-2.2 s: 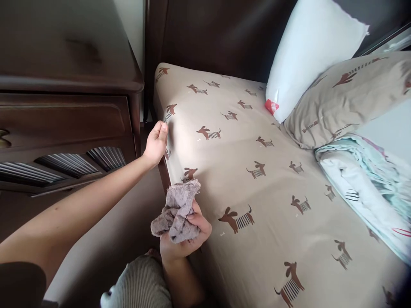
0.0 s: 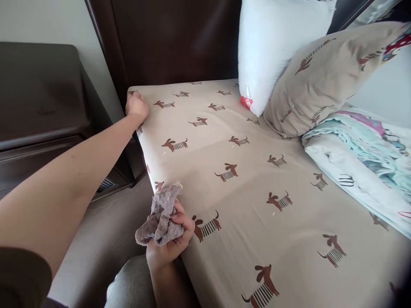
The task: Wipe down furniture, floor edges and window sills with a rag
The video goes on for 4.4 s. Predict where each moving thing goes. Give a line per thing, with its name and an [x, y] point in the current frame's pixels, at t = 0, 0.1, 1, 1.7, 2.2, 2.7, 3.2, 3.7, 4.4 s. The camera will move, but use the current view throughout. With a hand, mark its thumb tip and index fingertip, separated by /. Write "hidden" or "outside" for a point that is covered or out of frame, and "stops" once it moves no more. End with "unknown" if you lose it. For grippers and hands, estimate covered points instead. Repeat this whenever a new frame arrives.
mauve cleaning rag: [161, 217] [162, 218] [114, 249] [29, 281] [103, 233] [122, 186] [123, 189] [113, 199] [102, 197]
right hand: [164, 219]/[170, 220] [168, 220]/[174, 222] [119, 256]/[125, 248] [30, 286]/[34, 286] [106, 225]/[115, 218] [124, 191]/[118, 187] [124, 196]/[117, 190] [116, 200]/[113, 193] [97, 202]/[92, 200]

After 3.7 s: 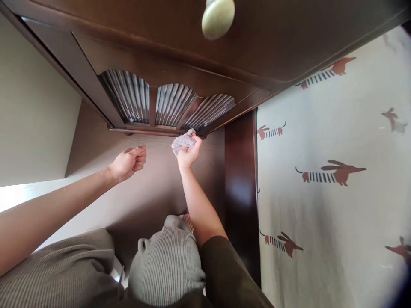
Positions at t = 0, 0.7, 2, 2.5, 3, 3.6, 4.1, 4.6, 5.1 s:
mauve cleaning rag: [183, 142] [172, 134] [146, 130] [151, 140] [221, 131] [160, 87] [106, 99] [123, 129] [192, 140]
left hand: [145, 148]/[135, 155] [143, 149]/[130, 157] [130, 153]/[117, 161] [129, 155]/[117, 163] [138, 149]/[128, 156] [140, 148]/[127, 157] [132, 152]/[121, 158] [130, 164]/[119, 170] [137, 163]/[126, 167]
right hand: [185, 145]/[186, 136] [166, 136]/[160, 131] [141, 132]/[137, 132] [152, 141]/[150, 140] [229, 128]/[241, 119] [150, 101]/[139, 89] [98, 116]/[83, 107] [118, 139]/[107, 137] [187, 145]/[180, 141]

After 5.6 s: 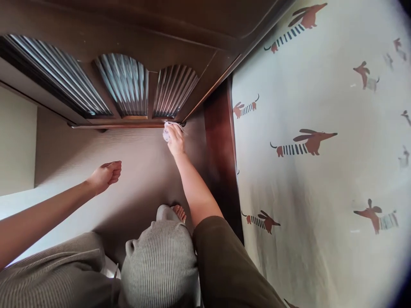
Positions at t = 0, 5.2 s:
mauve cleaning rag: [170, 130] [113, 141]
left hand: [122, 164]/[111, 169] [82, 156]/[76, 163]
right hand: [168, 134]/[159, 128] [116, 148]/[118, 142]

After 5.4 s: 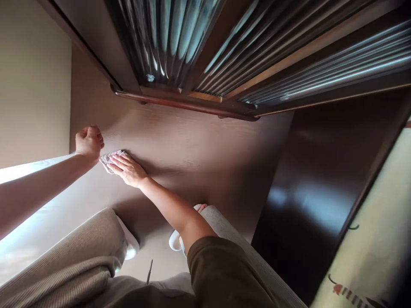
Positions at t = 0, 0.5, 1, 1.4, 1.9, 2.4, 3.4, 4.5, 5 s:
mauve cleaning rag: [113, 160] [213, 135] [173, 124] [97, 172] [90, 194] hidden hidden hidden hidden
left hand: [101, 133]/[91, 136] [104, 137]/[92, 138] [69, 164]/[54, 175] [28, 219]/[10, 240] outside unknown
right hand: [117, 167]/[108, 163] [202, 142]/[208, 133] [170, 138]/[168, 127] [104, 181]/[94, 174] [80, 198]/[78, 197] unknown

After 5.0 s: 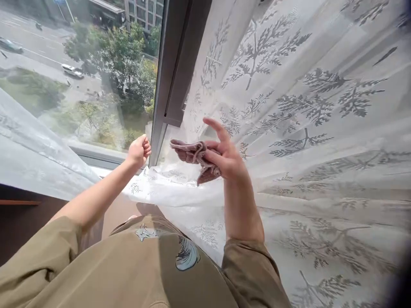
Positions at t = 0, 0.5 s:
mauve cleaning rag: [196, 158] [370, 132]
sheer white leaf-patterned curtain: [305, 137] [291, 196]
left hand: [148, 135]/[141, 145] [183, 144]/[174, 148]
right hand: [201, 152]/[203, 123] outside

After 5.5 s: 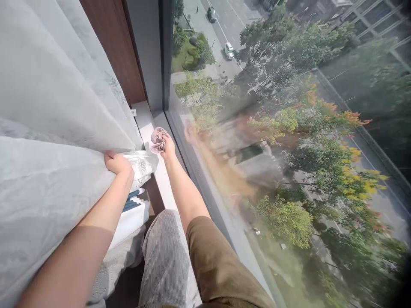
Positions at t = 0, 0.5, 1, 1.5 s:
mauve cleaning rag: [159, 139] [143, 113] [147, 140] [152, 172]
sheer white leaf-patterned curtain: [58, 128] [69, 141] [82, 155] [79, 163]
right hand: [162, 135]/[161, 130] [139, 120]/[134, 114] unknown

